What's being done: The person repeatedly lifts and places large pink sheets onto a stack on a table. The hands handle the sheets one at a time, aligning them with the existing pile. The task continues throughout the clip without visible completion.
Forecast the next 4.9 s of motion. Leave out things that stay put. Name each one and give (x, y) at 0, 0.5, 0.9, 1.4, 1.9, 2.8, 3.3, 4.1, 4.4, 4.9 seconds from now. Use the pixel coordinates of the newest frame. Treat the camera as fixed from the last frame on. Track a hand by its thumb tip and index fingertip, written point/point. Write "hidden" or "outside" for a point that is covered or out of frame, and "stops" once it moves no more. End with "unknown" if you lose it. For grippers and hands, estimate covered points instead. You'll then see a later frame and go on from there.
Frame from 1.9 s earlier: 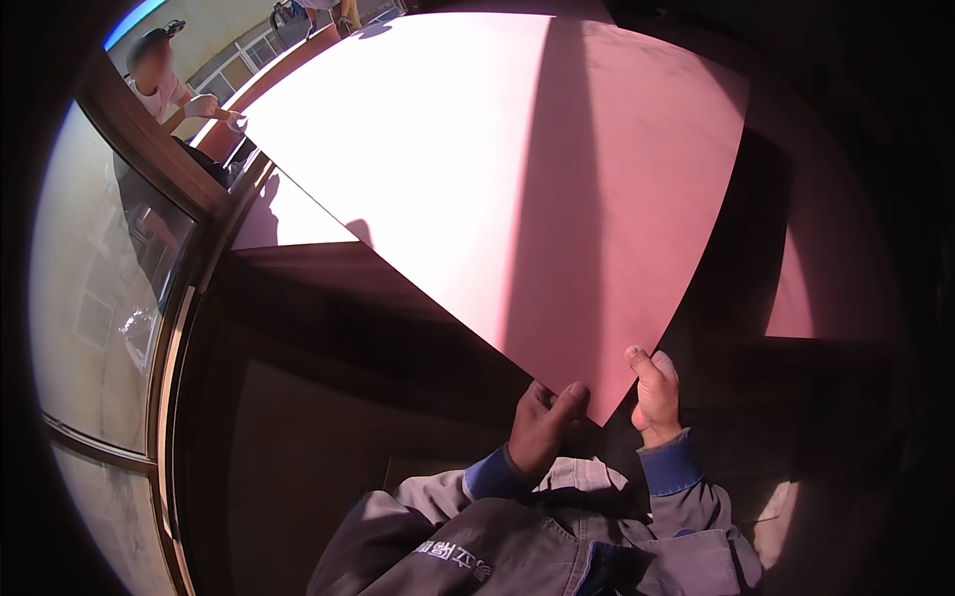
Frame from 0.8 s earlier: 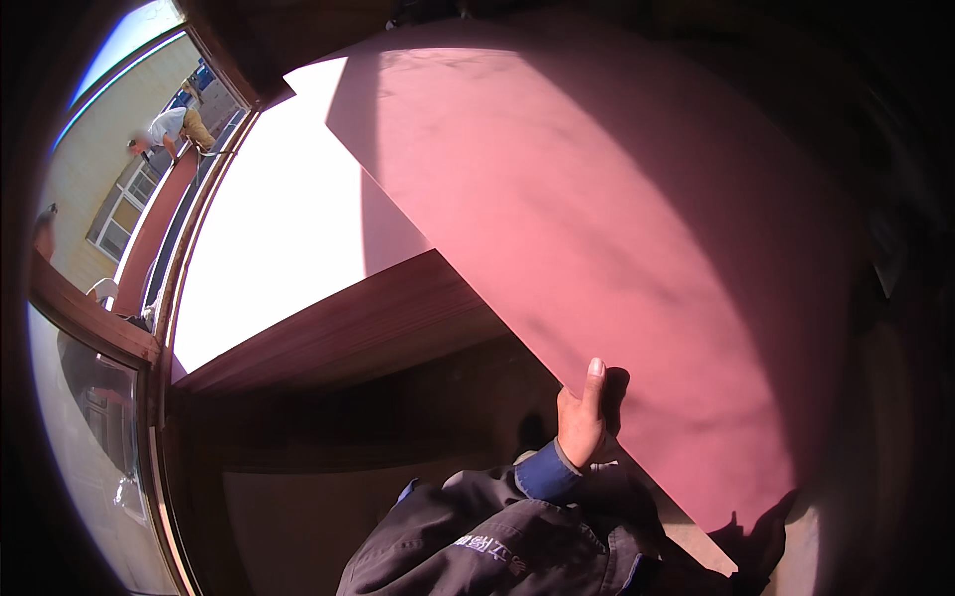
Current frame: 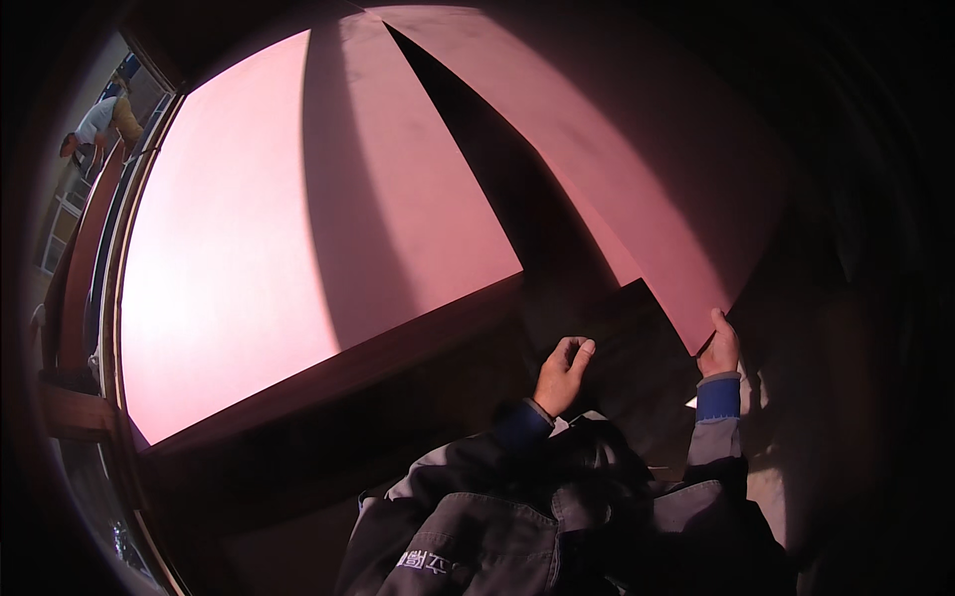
large pink sheet: (627, 134) (639, 148) (663, 151) (646, 121) (623, 90) (623, 90) (623, 90) hidden hidden hidden
large pink sheet: hidden hidden hidden (118, 136) (118, 136) (150, 253) (236, 235) (527, 307) (620, 241) (557, 174)
left hand: (589, 345)/(587, 345) (573, 323)/(562, 319) (584, 292)/(570, 291) (594, 287)/(577, 285) (500, 321)/(490, 292) (158, 372)/(169, 384) (465, 452)/(476, 453) (472, 488)/(511, 513) (603, 478)/(620, 492) (491, 293)/(511, 332)
right hand: (716, 307)/(707, 297) (668, 291)/(666, 288) (655, 303)/(653, 303) (638, 306)/(636, 309) (686, 296)/(680, 304) (495, 420)/(492, 421) (549, 361)/(520, 360) (795, 471)/(788, 455) (820, 484)/(813, 476) (797, 522)/(789, 513)

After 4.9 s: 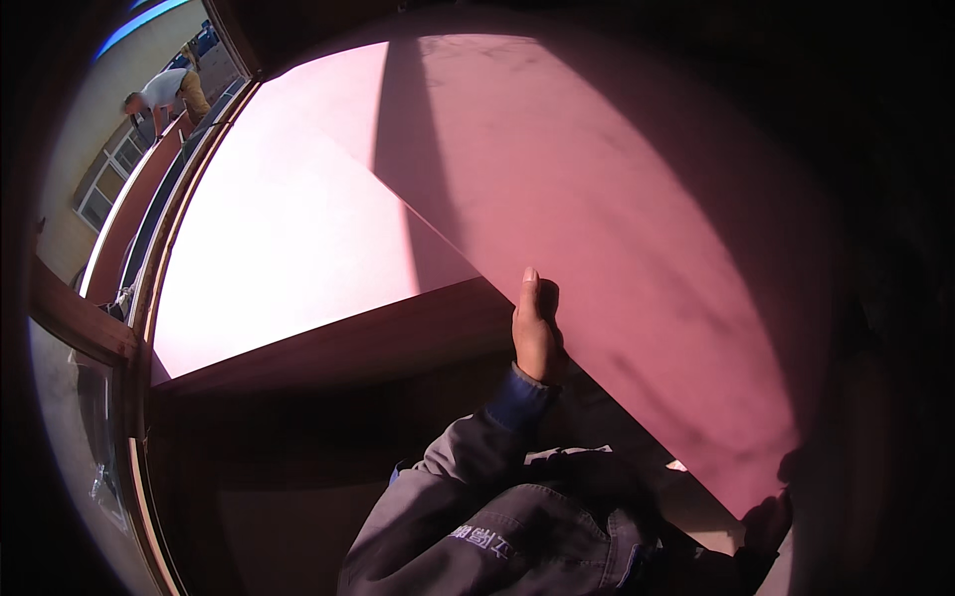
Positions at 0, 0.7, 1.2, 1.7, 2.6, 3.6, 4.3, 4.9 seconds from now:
large pink sheet: (575, 201) (625, 156) (622, 177) (679, 179) (612, 123) (612, 123) hidden hidden
large pink sheet: hidden hidden hidden hidden (150, 172) (229, 227) (642, 368) (629, 175)
left hand: (529, 271)/(540, 298) (609, 291)/(615, 299) (624, 295)/(625, 301) (589, 320)/(569, 312) (168, 318)/(162, 319) (350, 495)/(360, 492) (523, 526)/(531, 537) (624, 392)/(623, 372)
right hand: (781, 512)/(772, 501) (654, 328)/(651, 329) (664, 321)/(659, 319) (643, 345)/(638, 341) (642, 337)/(637, 348) (507, 463)/(491, 465) (780, 548)/(776, 529) (787, 541)/(776, 526)

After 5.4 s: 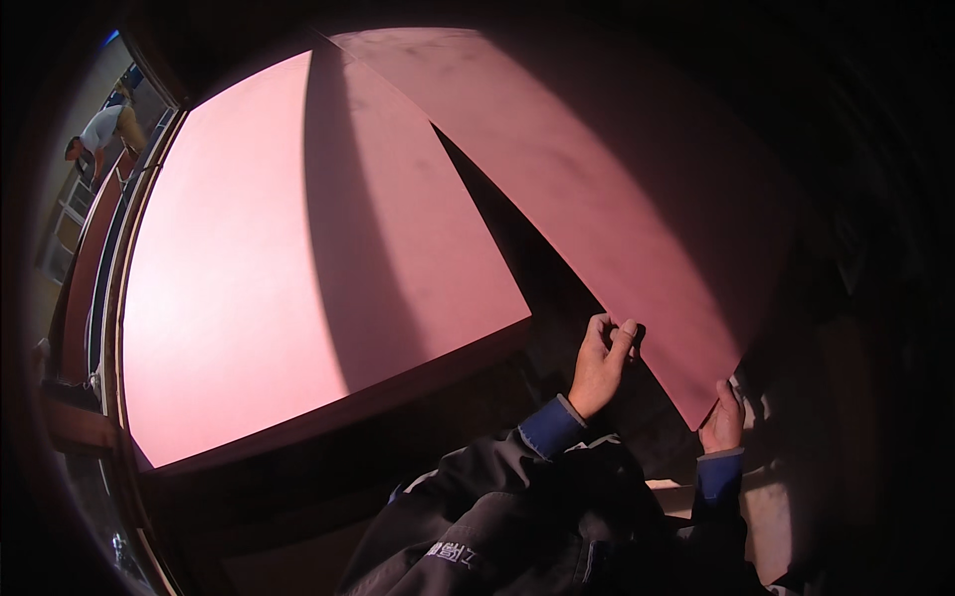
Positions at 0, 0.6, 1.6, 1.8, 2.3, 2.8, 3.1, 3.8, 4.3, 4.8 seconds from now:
large pink sheet: (597, 171) (638, 172) (677, 153) (659, 126) (593, 116) (593, 116) (593, 116) hidden hidden hidden
large pink sheet: hidden hidden (215, 32) (215, 32) (215, 32) (145, 271) (277, 237) (332, 398) (507, 434) (473, 342)
left hand: (629, 324)/(627, 325) (591, 322)/(569, 321) (594, 341)/(583, 327) (611, 316)/(596, 298) (154, 416)/(155, 415) (184, 392)/(191, 379) (377, 481)/(396, 474) (335, 547)/(350, 564) outside (413, 454)/(433, 482)
right hand: (724, 381)/(717, 365) (681, 323)/(678, 316) (644, 340)/(642, 341) (649, 336)/(644, 338) (641, 365)/(635, 375) (615, 409)/(595, 413) (616, 333)/(576, 355) (693, 542)/(678, 519) outside outside/(659, 581)

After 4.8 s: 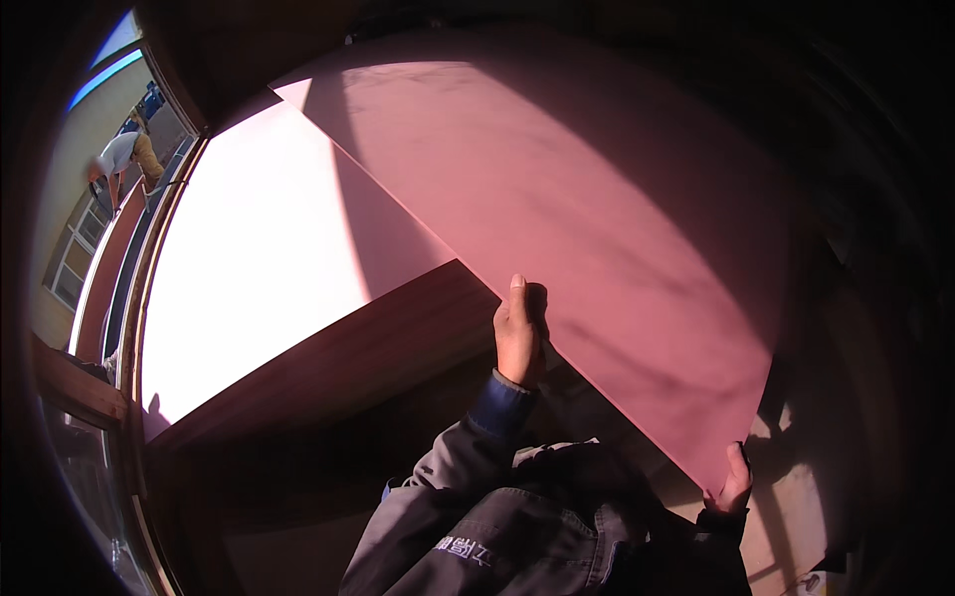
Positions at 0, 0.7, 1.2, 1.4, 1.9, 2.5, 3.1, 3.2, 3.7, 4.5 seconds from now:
large pink sheet: (560, 201) (582, 173) (609, 198) (624, 188) (598, 116) (568, 100) (546, 109) (546, 109) (546, 109) hidden
large pink sheet: hidden hidden hidden hidden (108, 205) (108, 205) (130, 256) (141, 258) (166, 255) (437, 341)
left hand: (525, 282)/(539, 309) (591, 280)/(591, 284) (552, 315)/(525, 304) (585, 310)/(534, 294) (451, 399)/(420, 392) (592, 327)/(561, 319) (129, 376)/(137, 389) (141, 361)/(145, 376) (201, 412)/(212, 422) (358, 579)/(408, 570)
right hand: (737, 443)/(725, 423) (653, 307)/(649, 298) (657, 319)/(654, 314) (655, 318)/(650, 317) (621, 342)/(615, 353) (610, 308)/(608, 318) (617, 371)/(615, 386) (628, 398)/(626, 409) (475, 428)/(470, 429) (800, 478)/(794, 459)

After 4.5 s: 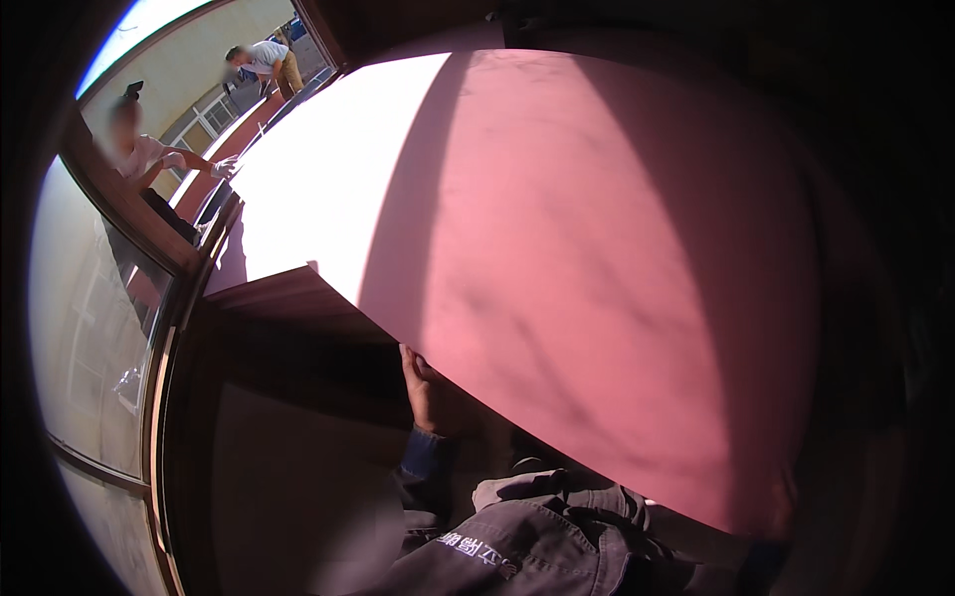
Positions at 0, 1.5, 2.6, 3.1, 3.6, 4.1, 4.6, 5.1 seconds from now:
large pink sheet: (545, 223) (663, 185) (689, 158) (688, 161) (679, 144) (730, 170) stops
large pink sheet: hidden hidden (478, 8) (478, 8) (478, 8) (380, 102) (450, 114) (538, 126)
left hand: (435, 344)/(469, 351) (660, 328)/(663, 340) (633, 270)/(626, 272) (622, 306)/(614, 291) (622, 287)/(615, 281) (297, 284)/(279, 297) (349, 298)/(363, 296) (428, 296)/(437, 282)
right hand: (774, 481)/(775, 466) (757, 424)/(752, 412) (675, 295)/(675, 293) (653, 295)/(653, 297) (645, 290)/(641, 296) (634, 354)/(629, 361) (566, 327)/(556, 337) (497, 279)/(511, 293)

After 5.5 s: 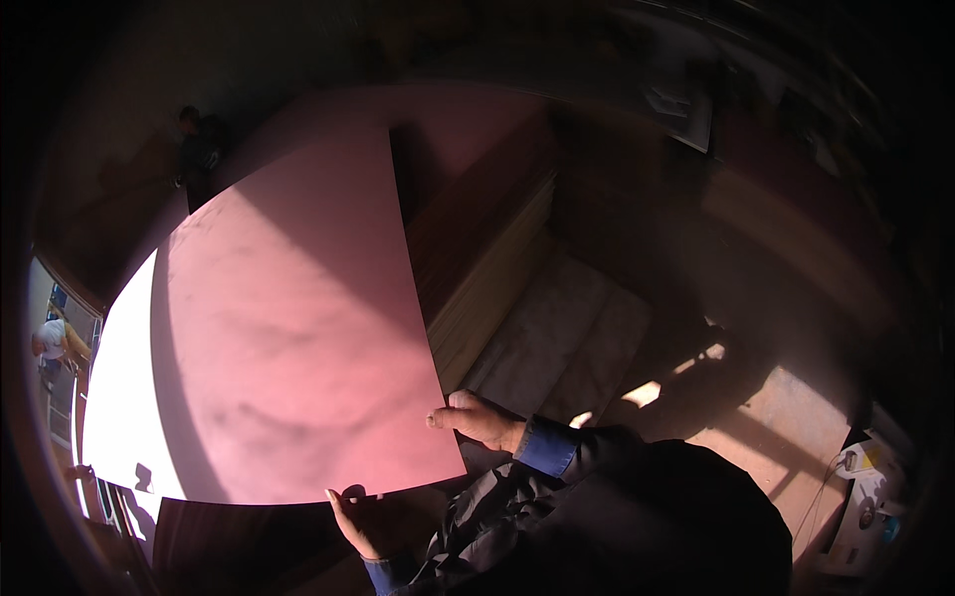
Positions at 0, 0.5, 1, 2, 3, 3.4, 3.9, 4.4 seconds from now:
large pink sheet: (276, 328) (310, 320) (311, 334) (320, 247) (328, 236) (336, 218) (318, 234) (298, 233)
left hand: (319, 505)/(320, 485) (260, 508)/(266, 488) (316, 448)/(321, 442) (342, 371)/(349, 371) (319, 355)/(297, 364) (317, 379)/(303, 379) (321, 380)/(312, 381) (197, 463)/(201, 457)
right hand: (423, 420)/(418, 425) (654, 386)/(632, 386) (686, 460)/(681, 451) (396, 377)/(396, 371) (361, 352)/(364, 363) (321, 383)/(325, 395) (355, 372)/(356, 382) (289, 371)/(295, 381)

